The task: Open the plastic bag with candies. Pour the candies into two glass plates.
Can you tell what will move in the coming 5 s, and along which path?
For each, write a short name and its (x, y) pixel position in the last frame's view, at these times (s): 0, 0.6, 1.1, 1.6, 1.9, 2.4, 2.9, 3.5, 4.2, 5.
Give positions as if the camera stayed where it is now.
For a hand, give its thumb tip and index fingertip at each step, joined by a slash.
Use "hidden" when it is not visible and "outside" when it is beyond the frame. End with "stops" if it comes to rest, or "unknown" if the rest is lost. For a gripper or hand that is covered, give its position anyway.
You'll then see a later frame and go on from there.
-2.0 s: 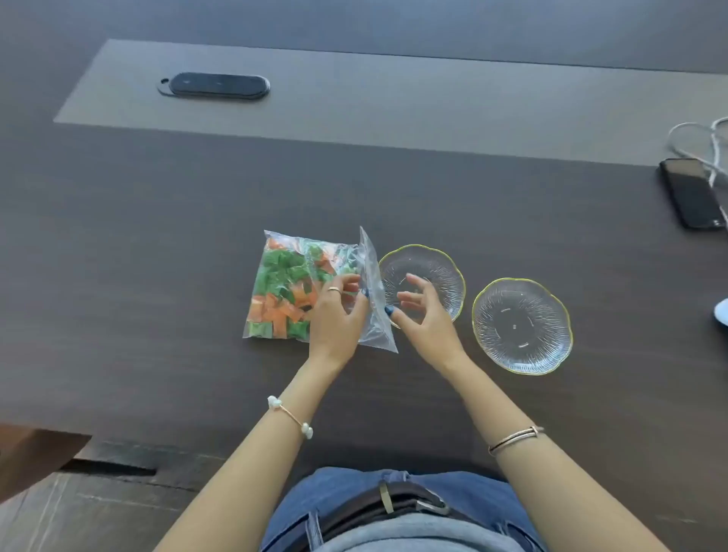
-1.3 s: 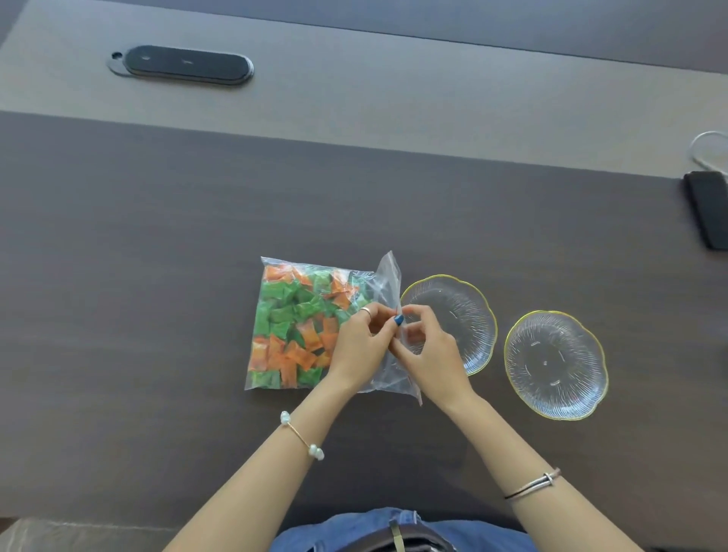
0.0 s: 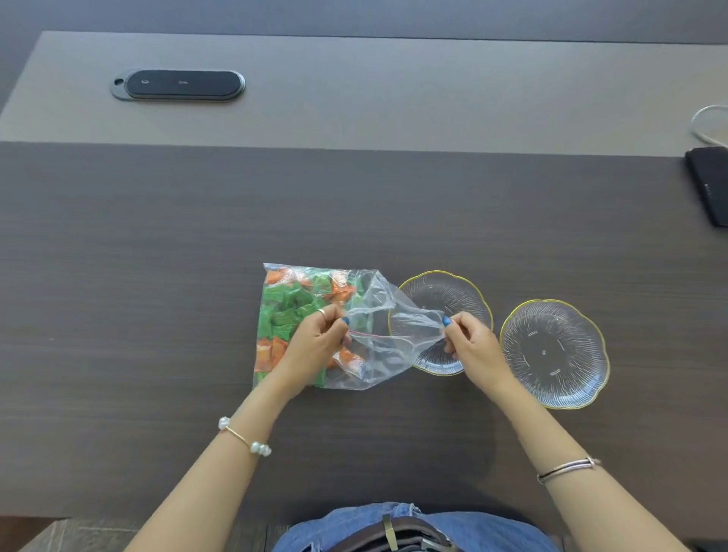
clear plastic zip bag: (339, 328) (354, 327) (355, 329) (377, 323) (386, 319) (381, 314) (361, 318) (336, 332) (465, 375) (584, 367)
pile of orange and green candies: (309, 324) (313, 328) (319, 329) (350, 319) (373, 320) (393, 320) (422, 325) (426, 323) (439, 328) (439, 328)
left hand: (346, 322)/(346, 332) (348, 306)/(341, 318) (278, 302)/(281, 305) (324, 259)/(334, 258) (333, 246)/(347, 245) (317, 234)/(336, 232) (272, 244)/(290, 245) (217, 273)/(236, 266) (317, 280)/(353, 279) (514, 315)/(505, 292)
right hand: (447, 325)/(447, 338) (440, 309)/(450, 298) (427, 315)/(433, 302) (468, 305)/(462, 303) (473, 304)/(466, 299) (467, 313)/(466, 299) (466, 301)/(464, 286) (452, 295)/(447, 276) (669, 373)/(605, 304) (678, 357)/(675, 343)

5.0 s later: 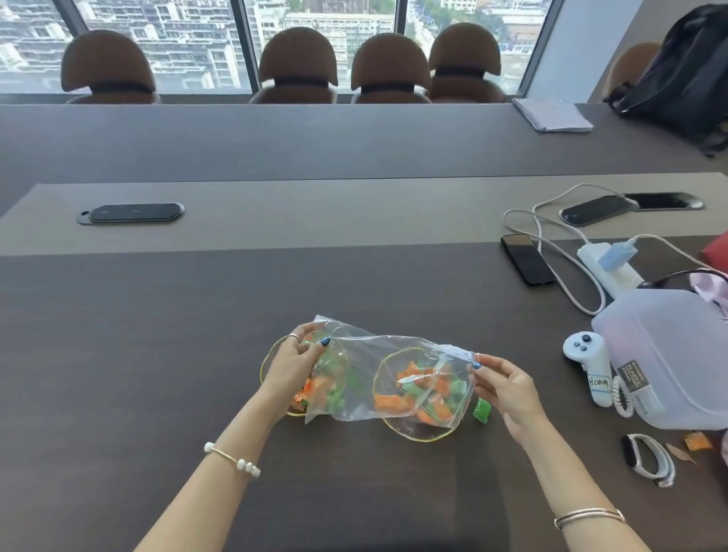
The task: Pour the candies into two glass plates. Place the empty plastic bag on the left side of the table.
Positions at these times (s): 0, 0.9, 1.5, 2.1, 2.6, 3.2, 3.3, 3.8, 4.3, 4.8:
clear plastic zip bag: (384, 376) (392, 337) (396, 336) (360, 384) (244, 393) (109, 397) (108, 397) (130, 415) (134, 408) (90, 406)
orange wrapped candy: hidden hidden hidden hidden hidden (129, 392) (131, 394) (161, 401) (146, 400) hidden
left hand: (328, 339)/(328, 325) (370, 286)/(391, 260) (355, 298)/(377, 270) (271, 370)/(282, 327) (132, 394)/(137, 349) outside/(2, 370) (4, 388)/(10, 370) (38, 405)/(34, 395) (48, 409)/(13, 387) (180, 350)/(180, 334)
right hand: (475, 371)/(473, 360) (471, 363)/(469, 353) (493, 358)/(489, 345) (463, 367)/(456, 351) (305, 352)/(300, 340) (135, 356)/(128, 344) (134, 356)/(126, 346) (168, 389)/(169, 385) (170, 375)/(185, 361) (355, 372)/(362, 361)

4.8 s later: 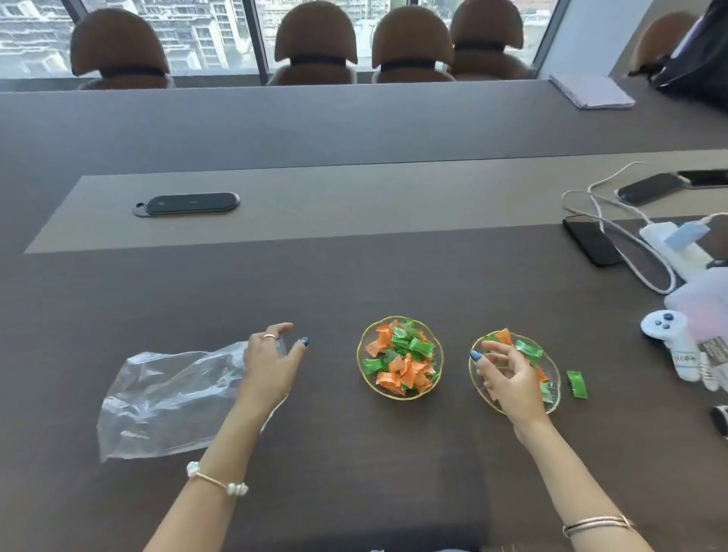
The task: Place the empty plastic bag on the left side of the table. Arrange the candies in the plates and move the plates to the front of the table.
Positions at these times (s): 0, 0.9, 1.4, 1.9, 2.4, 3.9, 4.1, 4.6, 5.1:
gold-rimmed glass plate: (400, 357) (400, 357) (400, 357) (400, 357) (400, 357) (400, 357) (400, 357) (397, 356) (376, 230)
gold-rimmed glass plate: (515, 374) (515, 374) (515, 374) (515, 374) (515, 374) (515, 374) (515, 374) (500, 357) (450, 218)
pile of orange and green candies: (400, 357) (400, 357) (400, 357) (400, 357) (400, 357) (400, 357) (400, 357) (397, 356) (375, 231)
orange wrapped candy: hidden hidden (316, 359) (420, 337) hidden hidden hidden hidden hidden
green wrapped candy: (577, 384) (577, 384) (577, 384) hidden hidden (520, 377) (520, 381) (497, 364) (448, 227)
left hand: (302, 341)/(294, 325) (275, 398)/(265, 382) (312, 363)/(304, 360) (424, 341)/(417, 326) (416, 358)/(391, 326) (430, 362)/(424, 347) (412, 363)/(406, 353) (374, 380)/(366, 364) (363, 247)/(353, 240)
right hand: (475, 357)/(480, 346) (539, 368)/(533, 363) (535, 365)/(530, 361) (552, 365)/(549, 359) (549, 365)/(545, 359) (529, 370)/(536, 342) (543, 382)/(554, 358) (531, 384)/(529, 370) (469, 243)/(475, 232)

